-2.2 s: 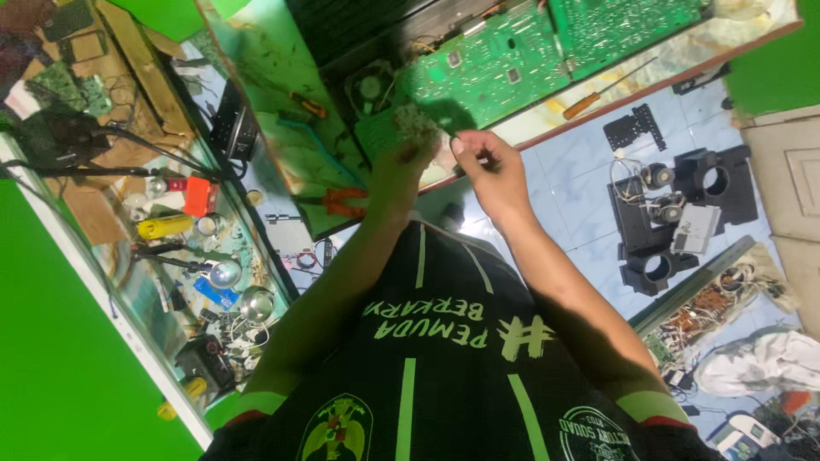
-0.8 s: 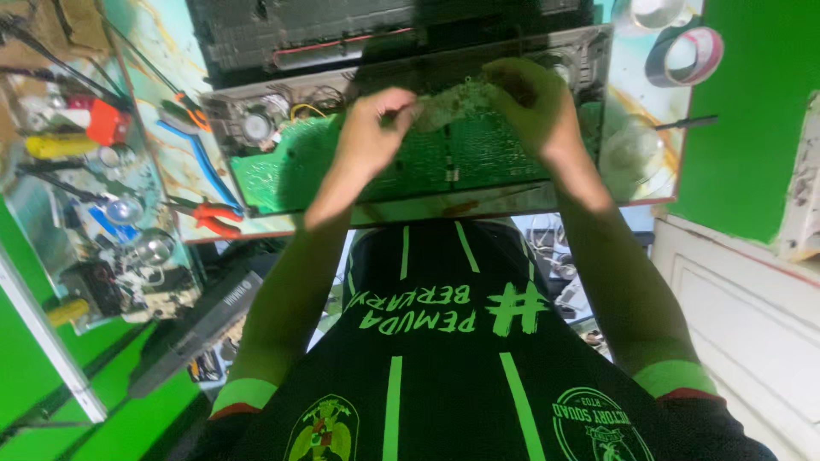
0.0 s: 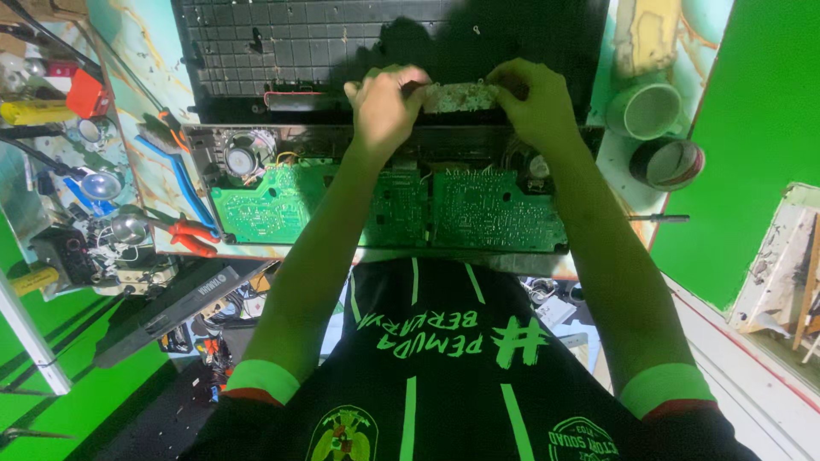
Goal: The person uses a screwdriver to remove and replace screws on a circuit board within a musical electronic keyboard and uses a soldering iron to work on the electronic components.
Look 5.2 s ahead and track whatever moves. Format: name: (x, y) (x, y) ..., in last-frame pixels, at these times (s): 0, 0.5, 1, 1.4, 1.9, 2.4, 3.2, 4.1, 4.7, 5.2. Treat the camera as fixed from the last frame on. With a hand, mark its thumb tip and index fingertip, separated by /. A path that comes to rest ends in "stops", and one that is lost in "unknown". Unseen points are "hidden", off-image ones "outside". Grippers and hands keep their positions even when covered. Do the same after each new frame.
left hand: (425, 93)/(428, 85) (427, 94)/(426, 87) (430, 95)/(426, 89) (433, 100)/(425, 90) (432, 102)/(426, 90) (434, 104)/(428, 92) (429, 106)/(428, 91) (434, 108)/(426, 95) (432, 110)/(428, 89) (436, 124)/(427, 105)
right hand: (492, 90)/(494, 76) (492, 96)/(492, 83) (486, 104)/(490, 84) (488, 113)/(491, 81) (488, 115)/(486, 74) (487, 117)/(487, 88) (488, 118)/(488, 90) (490, 112)/(492, 88) (494, 109)/(499, 89) (494, 106)/(499, 98)

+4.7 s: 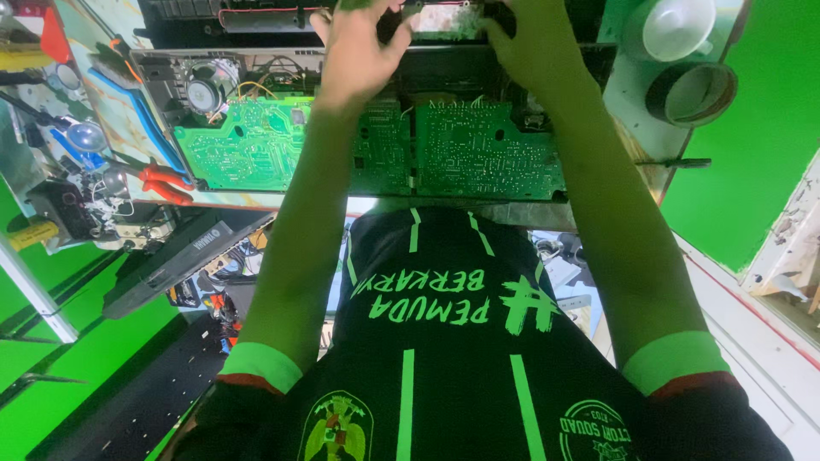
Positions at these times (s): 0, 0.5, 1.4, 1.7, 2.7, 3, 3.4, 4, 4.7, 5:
left hand: (411, 28)/outside (415, 45)/(404, 21) (415, 47)/(404, 25) (415, 46)/(405, 24) (415, 45)/(403, 11) (417, 44)/(398, 4) (360, 72)/(358, 41) (298, 245)/(299, 235) (82, 349)/(85, 339) (63, 321)/(71, 315)
right hand: (485, 27)/(491, 1) (487, 26)/(494, 16) (481, 26)/(492, 16) (481, 25)/(492, 15) (483, 23)/(494, 11) (482, 19)/(498, 11) (497, 53)/(507, 45) (396, 219)/(398, 209) (174, 323)/(173, 312) (143, 291)/(147, 279)

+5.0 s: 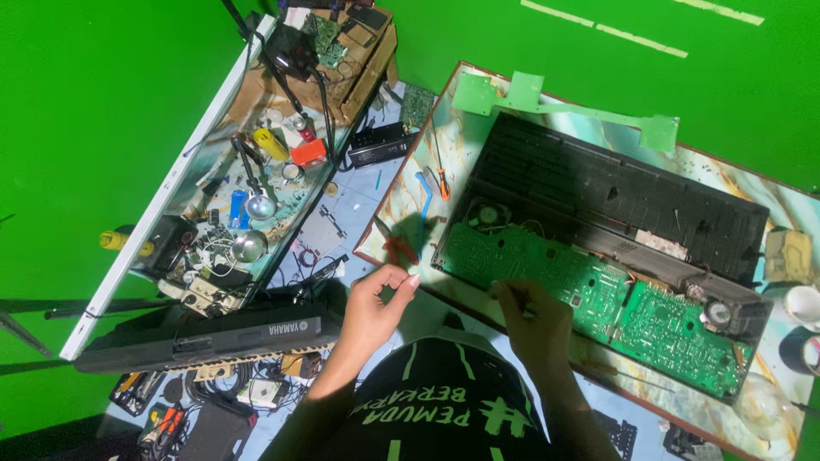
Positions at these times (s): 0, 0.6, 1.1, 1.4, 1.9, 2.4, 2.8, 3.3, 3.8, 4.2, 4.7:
long screwdriver with orange and black handle: (441, 172) (441, 172) (441, 172) (441, 172) hidden hidden hidden (434, 142) (494, 277) (616, 403) (690, 385)
left hand: (415, 280)/(412, 281) (404, 207)/(402, 205) (413, 120)/(414, 115) (423, 115)/(425, 110) (442, 136)/(448, 129) (443, 141)/(448, 137) (437, 138)/(439, 130) (369, 120)/(368, 117) (419, 225)/(426, 223) (483, 301)/(490, 294) (556, 261)/(561, 264)
right hand: (500, 287)/(504, 281) (481, 221)/(484, 215) (443, 152)/(449, 148) (448, 143)/(452, 140) (451, 136)/(459, 130) (442, 156)/(449, 153) (432, 168)/(439, 167) (432, 144)/(446, 130) (482, 267)/(488, 243) (591, 366)/(570, 346) (663, 335)/(638, 320)

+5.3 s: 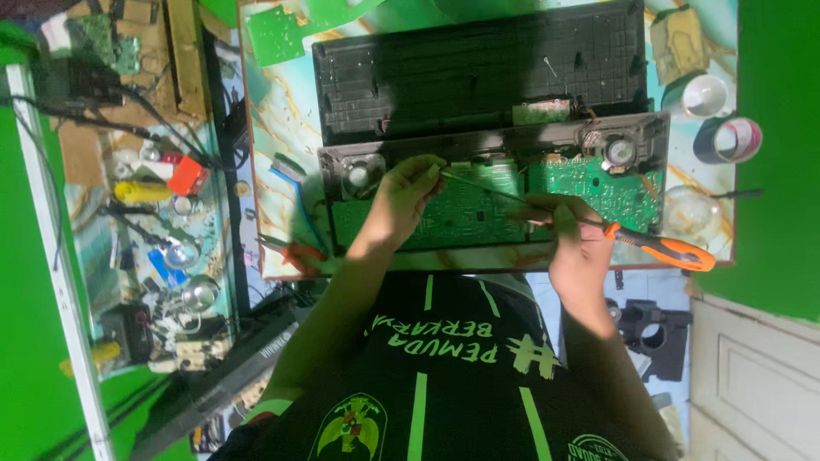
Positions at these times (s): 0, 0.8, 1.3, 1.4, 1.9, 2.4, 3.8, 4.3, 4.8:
long screwdriver with orange and black handle: (611, 230) (749, 168) (742, 163) (741, 159) (771, 162) (758, 125) (655, 104) (649, 104) (642, 114)
left hand: (433, 171)/(443, 163) (552, 208)/(559, 200) (573, 200)/(580, 189) (574, 197)/(586, 180) (615, 200)/(613, 163) (527, 122)/(522, 107) (525, 112)/(519, 104) stops
right hand: (563, 207)/(536, 201) (638, 191)/(621, 189) (612, 191)/(599, 185) (611, 187)/(601, 182) (631, 183)/(620, 178) (620, 132)/(617, 122) (554, 108)/(555, 100) stops

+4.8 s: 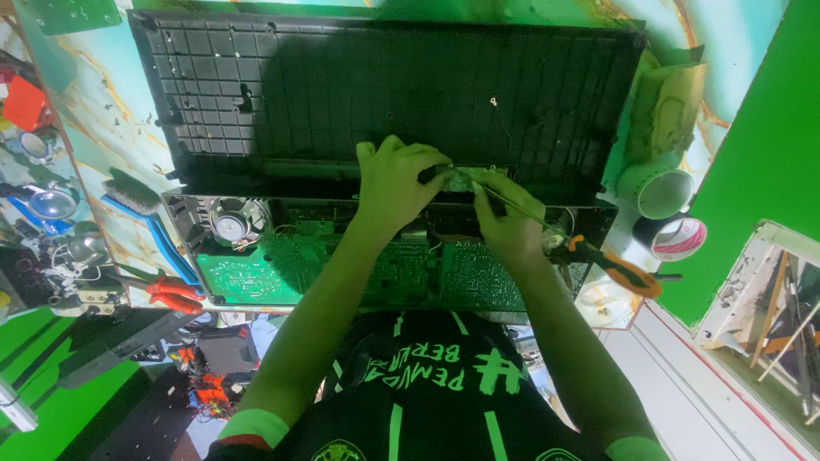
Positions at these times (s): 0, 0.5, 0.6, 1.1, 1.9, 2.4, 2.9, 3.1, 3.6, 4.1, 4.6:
long screwdriver with orange and black handle: (574, 242) (582, 244) (583, 243) (580, 238) (580, 240) (552, 240) (565, 248) (567, 246) (568, 250) (573, 247) (576, 240)

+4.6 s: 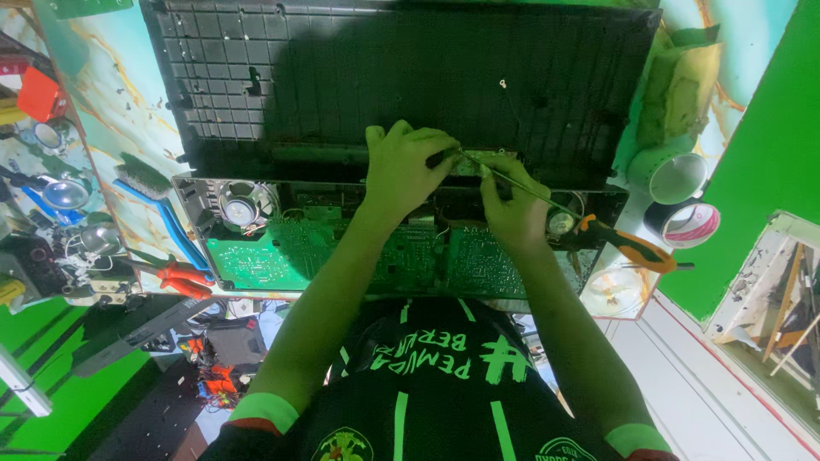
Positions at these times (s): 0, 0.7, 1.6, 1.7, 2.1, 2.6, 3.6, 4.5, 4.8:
long screwdriver with orange and black handle: (586, 223) (583, 217) (603, 208) (610, 204) (611, 217) (619, 287) (648, 435) (670, 407) (672, 402)
left hand: (454, 160)/(451, 145) (456, 161)/(451, 146) (452, 155)/(450, 144) (451, 152)/(448, 143) (447, 151)/(443, 145) (453, 194)/(454, 184) (472, 328)/(480, 310) (488, 348)/(495, 336) (490, 347)/(497, 331)
right hand: (483, 172)/(485, 159) (483, 173)/(483, 156) (488, 172)/(490, 161) (490, 171)/(492, 162) (496, 174)/(498, 165) (499, 224)/(503, 213) (521, 378)/(524, 363) (528, 372)/(527, 355) (531, 368)/(530, 351)

